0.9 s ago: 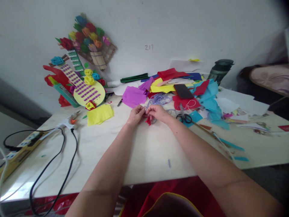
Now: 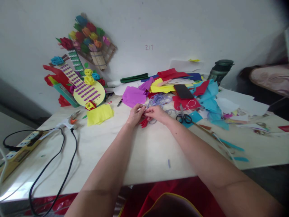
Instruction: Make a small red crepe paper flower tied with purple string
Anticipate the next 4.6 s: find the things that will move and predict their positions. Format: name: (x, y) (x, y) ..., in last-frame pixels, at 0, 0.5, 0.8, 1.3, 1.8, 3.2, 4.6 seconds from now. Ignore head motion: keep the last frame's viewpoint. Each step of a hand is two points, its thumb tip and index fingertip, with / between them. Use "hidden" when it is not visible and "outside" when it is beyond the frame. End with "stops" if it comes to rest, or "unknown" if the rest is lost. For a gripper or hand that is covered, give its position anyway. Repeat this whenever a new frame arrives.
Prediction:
left hand: (147, 107)/(144, 109) (146, 113)/(147, 112) (146, 114)/(147, 112) (146, 111)/(144, 111) (147, 112)/(146, 111) (147, 117)/(147, 114) (153, 117)/(151, 118)
right hand: (144, 115)/(144, 114) (145, 111)/(147, 113) (145, 112)/(147, 113) (145, 110)/(147, 111) (144, 109)/(147, 111) (145, 108)/(148, 111) (151, 103)/(155, 106)

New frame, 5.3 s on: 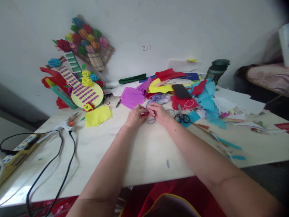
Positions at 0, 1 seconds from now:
right hand: (148, 107)/(151, 108) (152, 112)/(148, 111)

